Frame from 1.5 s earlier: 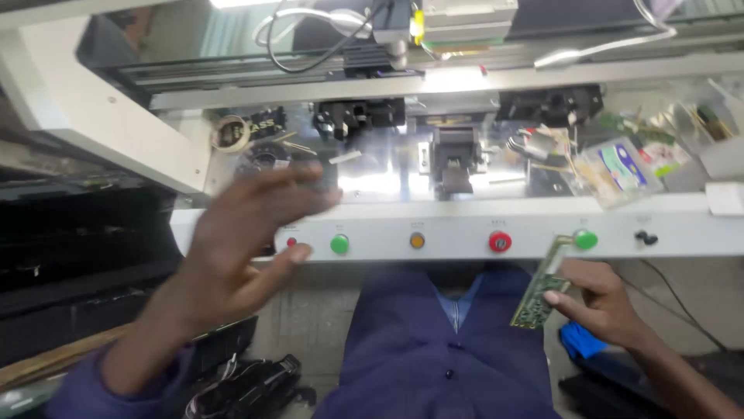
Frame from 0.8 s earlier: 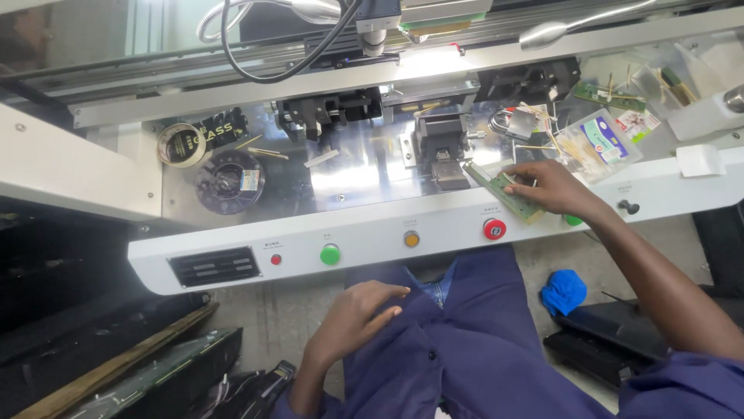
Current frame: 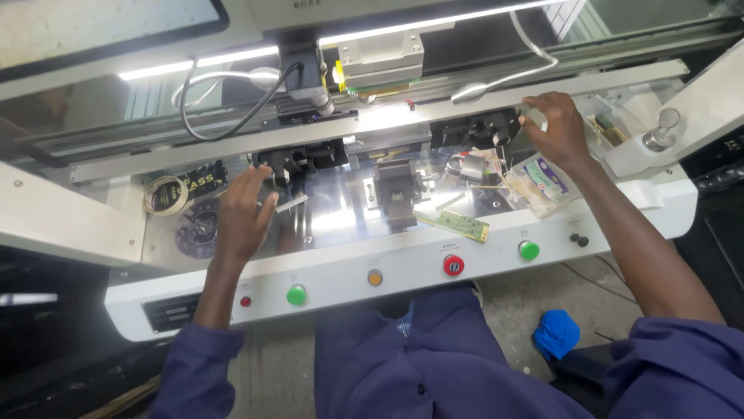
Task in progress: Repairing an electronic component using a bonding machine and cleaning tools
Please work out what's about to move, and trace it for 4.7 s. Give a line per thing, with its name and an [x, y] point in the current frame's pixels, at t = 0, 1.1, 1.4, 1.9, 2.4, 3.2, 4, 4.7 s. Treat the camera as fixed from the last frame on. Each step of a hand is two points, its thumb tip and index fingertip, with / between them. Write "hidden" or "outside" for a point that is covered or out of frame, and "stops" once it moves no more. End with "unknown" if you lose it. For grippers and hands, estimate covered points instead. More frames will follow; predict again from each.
left hand: [274, 194]/[272, 174] [275, 114]/[275, 121] [273, 117]/[287, 105] [283, 128]/[284, 106] [262, 135]/[259, 120] [245, 136]/[240, 136] [325, 256]/[320, 243] [526, 208]/[520, 196]
right hand: [523, 118]/[523, 105] [485, 71]/[482, 50] [486, 83]/[482, 64] [500, 97]/[494, 76] [560, 87]/[557, 74] [529, 84]/[535, 85] [536, 199]/[563, 170] [533, 197]/[559, 172]

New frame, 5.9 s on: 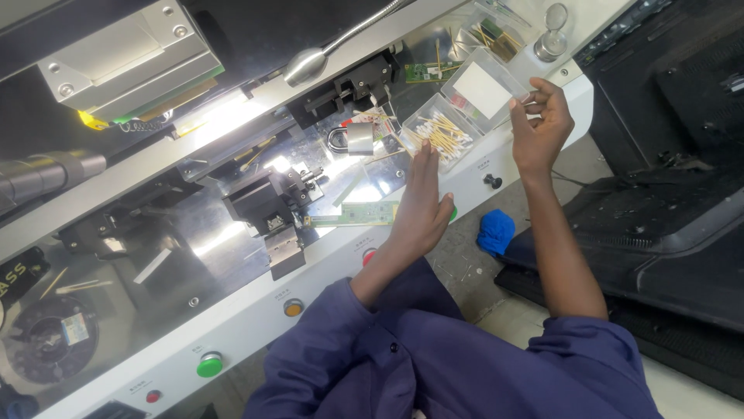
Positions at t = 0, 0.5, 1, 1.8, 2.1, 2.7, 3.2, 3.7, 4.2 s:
wooden cotton swab: hidden hidden [446, 116] [552, 46] [549, 47] [520, 63] [210, 124] [220, 117] [233, 113]
left hand: [448, 193]/[436, 149] [449, 191]/[438, 148] [449, 190]/[435, 143] [275, 308]/[284, 293] [205, 316]/[214, 298] [184, 295]/[185, 280] [184, 301]/[186, 286] [181, 301]/[182, 285] [189, 297]/[189, 284]
right hand: [516, 99]/[535, 81] [451, 134]/[452, 131] [457, 118]/[451, 120] [566, 63]/[556, 40] [564, 64]/[554, 46] [533, 77]/[522, 58] [234, 134]/[211, 126] [236, 130]/[242, 139] [250, 134]/[262, 142]

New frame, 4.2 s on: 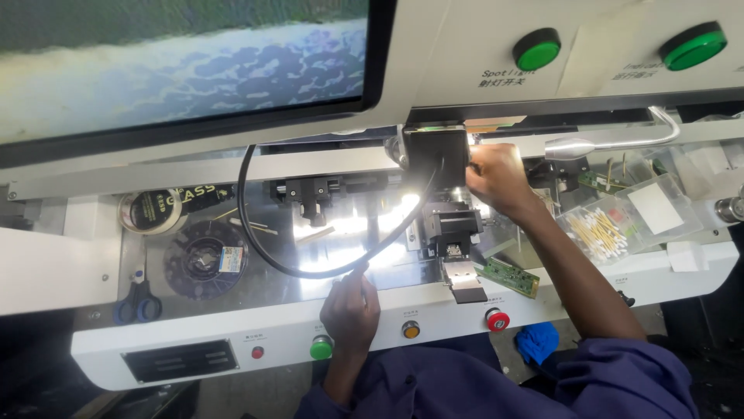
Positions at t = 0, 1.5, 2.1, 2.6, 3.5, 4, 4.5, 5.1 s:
wooden cotton swab: [470, 149] hidden outside outside [454, 152] [465, 155] [452, 159] [461, 158]
silver gooseneck lamp: [567, 148] [596, 111] [626, 116] stops
right hand: [469, 170]/[484, 181] [650, 103]/[630, 111] outside outside [473, 167]/[456, 158] [478, 165]/[463, 157] [460, 169]/[447, 166] [473, 167]/[461, 158]

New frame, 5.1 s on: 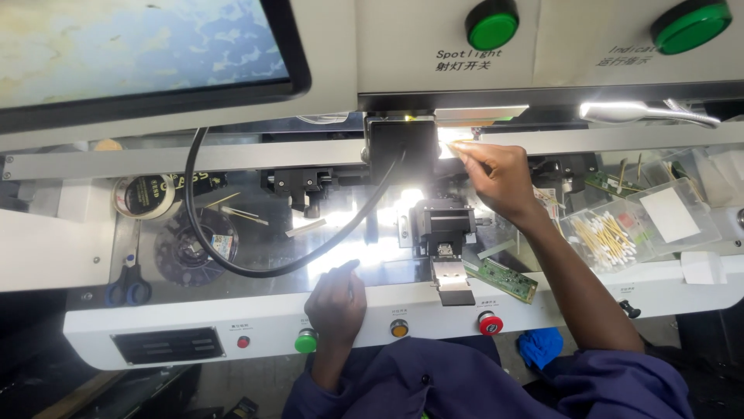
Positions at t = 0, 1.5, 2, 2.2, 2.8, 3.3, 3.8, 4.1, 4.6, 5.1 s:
wooden cotton swab: [449, 145] outside outside outside outside outside [504, 166] [467, 139] [455, 134] [449, 151]
left hand: [344, 273]/[356, 261] [574, 196]/[713, 149] unknown
right hand: [462, 155]/[448, 145] outside outside outside outside outside [522, 182]/[500, 159] [472, 153]/[460, 126] [460, 158]/[455, 124] [456, 159]/[441, 139]

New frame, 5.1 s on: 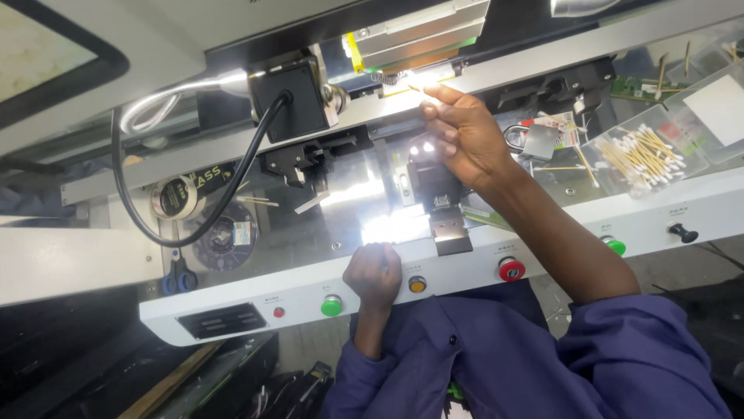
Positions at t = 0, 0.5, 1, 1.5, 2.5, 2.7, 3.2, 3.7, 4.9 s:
wooden cotton swab: [423, 94] [417, 79] [409, 81] [407, 84] [449, 75] [447, 72] [434, 78] [409, 82] outside
right hand: [430, 101]/[414, 83] [422, 104]/[417, 69] [416, 109]/[414, 81] [416, 112]/[405, 74] [450, 92]/[445, 56] [451, 89]/[443, 55] [438, 95]/[434, 60] [418, 111]/[409, 72] outside

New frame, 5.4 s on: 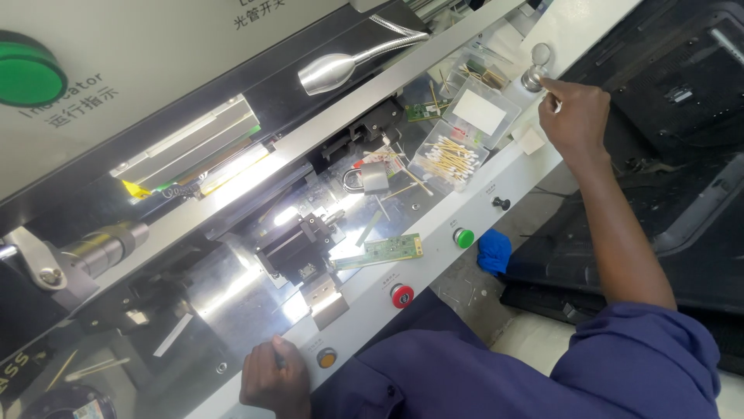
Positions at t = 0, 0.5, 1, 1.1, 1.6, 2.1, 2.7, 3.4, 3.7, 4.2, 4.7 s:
wooden cotton swab: [541, 80] [520, 89] [251, 173] [247, 174] [234, 177] [232, 183] [219, 187] [228, 184] [219, 183] [240, 173] [238, 179]
right hand: [550, 94]/[543, 74] [522, 95]/[514, 82] [269, 182]/[245, 171] [262, 183]/[241, 170] [246, 196]/[227, 170] [243, 204]/[223, 180] [231, 207]/[215, 181] [243, 207]/[219, 185] [233, 207]/[218, 180] [258, 194]/[240, 169] [254, 203]/[234, 171]

